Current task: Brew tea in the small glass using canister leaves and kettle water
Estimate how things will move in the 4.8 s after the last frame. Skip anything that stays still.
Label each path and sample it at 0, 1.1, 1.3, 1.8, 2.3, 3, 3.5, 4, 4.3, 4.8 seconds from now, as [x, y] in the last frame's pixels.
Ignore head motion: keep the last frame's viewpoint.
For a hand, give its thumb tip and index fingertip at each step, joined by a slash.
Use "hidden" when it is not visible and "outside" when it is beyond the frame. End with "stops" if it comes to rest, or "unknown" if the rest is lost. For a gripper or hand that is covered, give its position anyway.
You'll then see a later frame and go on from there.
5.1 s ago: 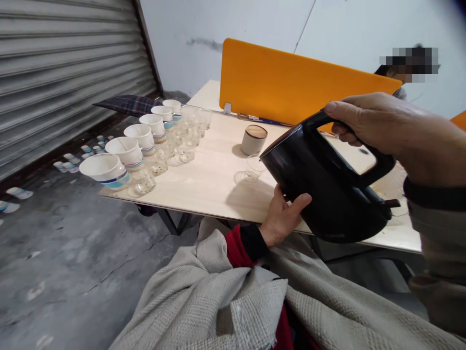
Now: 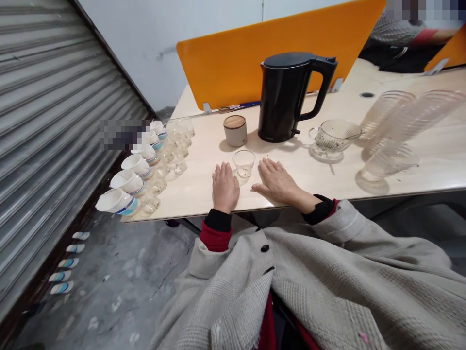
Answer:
long gold spoon: [345, 138] [345, 138] [345, 138] [345, 138] [345, 138] [345, 138] [340, 138] [338, 132] [354, 122] [260, 148]
right hand: [251, 185]/[258, 163] [250, 187]/[257, 165] [250, 187]/[258, 165] [249, 187]/[257, 165] [249, 187]/[258, 165] [284, 157]/[293, 141] [353, 133]/[352, 136] [357, 127]/[346, 127] [385, 125]/[377, 119] [275, 139]/[273, 145]

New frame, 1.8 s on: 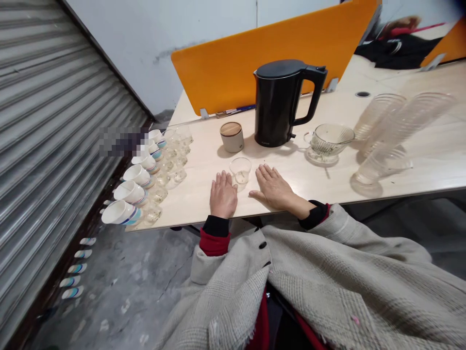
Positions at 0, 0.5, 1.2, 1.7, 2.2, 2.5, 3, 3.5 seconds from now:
long gold spoon: [339, 144] [339, 144] [339, 144] [334, 143] [332, 138] [346, 130] [254, 160] [245, 173]
right hand: [248, 192]/[255, 170] [247, 192]/[256, 170] [279, 164]/[288, 147] [346, 138]/[346, 140] [350, 133]/[339, 132] [375, 131]/[367, 126] [268, 151]/[267, 156] [251, 164]/[248, 167]

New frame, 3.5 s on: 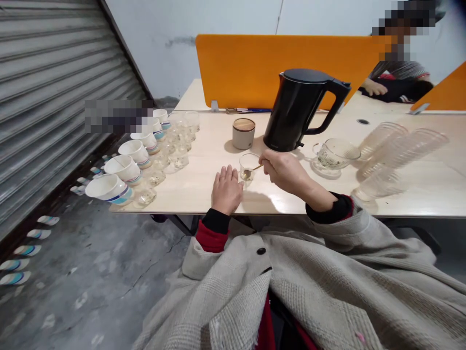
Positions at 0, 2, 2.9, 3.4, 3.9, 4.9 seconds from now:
long gold spoon: [256, 168] [342, 156] stops
right hand: [264, 160]/[259, 164] [345, 154]/[356, 145] [252, 186]/[260, 168] [252, 185]/[262, 168] [252, 185]/[260, 167] [251, 181]/[261, 160]

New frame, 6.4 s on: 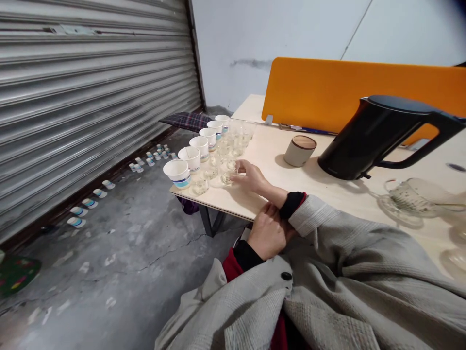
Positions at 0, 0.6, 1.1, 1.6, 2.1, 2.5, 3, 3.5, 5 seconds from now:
small clear cup: hidden hidden outside outside outside [319, 183] [311, 183] [308, 180] [308, 180]
beige ceramic tea canister: [299, 153] [299, 153] [299, 153] [299, 153] [299, 153] [299, 153] [299, 153] [299, 153] [362, 176]
round wooden lid: [304, 142] [304, 142] [304, 142] [304, 142] [304, 142] [304, 142] [304, 142] [304, 142] [384, 164]
left hand: [294, 229]/[292, 218] [293, 227]/[289, 206] [295, 216]/[289, 202] [296, 218]/[292, 203] [295, 218]/[291, 204] [295, 220]/[290, 204] [296, 221]/[291, 205] stops
right hand: [230, 178]/[235, 169] [343, 210]/[337, 198] outside outside outside [321, 186]/[313, 187] [321, 184]/[315, 176] [306, 191]/[315, 168] [356, 175]/[376, 147]

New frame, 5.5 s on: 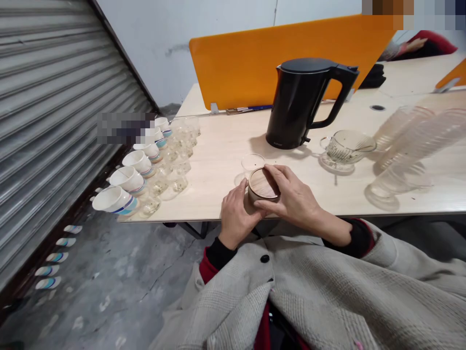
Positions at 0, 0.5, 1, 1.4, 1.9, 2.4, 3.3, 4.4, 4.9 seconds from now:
long gold spoon: [355, 150] [355, 150] [355, 150] [355, 150] [349, 145] [325, 154] [262, 188] [268, 191] [273, 179]
round wooden lid: [264, 184] [257, 187] [299, 168] [301, 179] stops
right hand: [255, 202]/[259, 164] [246, 199]/[254, 169] [288, 174]/[296, 151] [311, 177]/[323, 161] [351, 140]/[344, 146] [369, 166]/[361, 156] [275, 194]/[268, 196] [279, 180]/[277, 189] [293, 162]/[293, 169]

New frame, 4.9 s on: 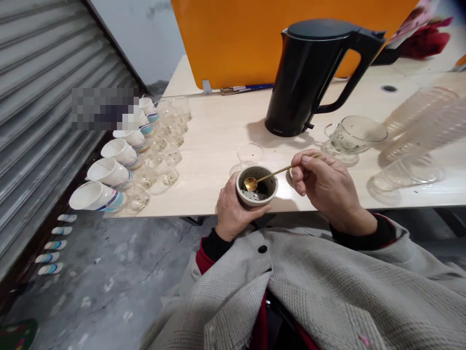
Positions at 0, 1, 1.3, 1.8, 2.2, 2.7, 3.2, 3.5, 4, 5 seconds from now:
long gold spoon: [272, 174] [271, 150] [265, 153] [265, 153] [266, 153] [267, 147] [270, 148] [322, 129] [352, 140] [377, 144]
round wooden lid: [292, 174] [292, 174] [292, 174] [292, 174] [292, 174] [292, 174] [292, 174] [292, 174] [292, 174] [270, 190]
right hand: [296, 156]/[296, 164] [289, 148]/[282, 154] [282, 156]/[273, 161] [282, 150]/[274, 156] [279, 141]/[273, 151] [287, 148]/[278, 155] [294, 140]/[287, 148] [365, 125]/[354, 130] [378, 123]/[384, 124] [259, 214]/[254, 167]

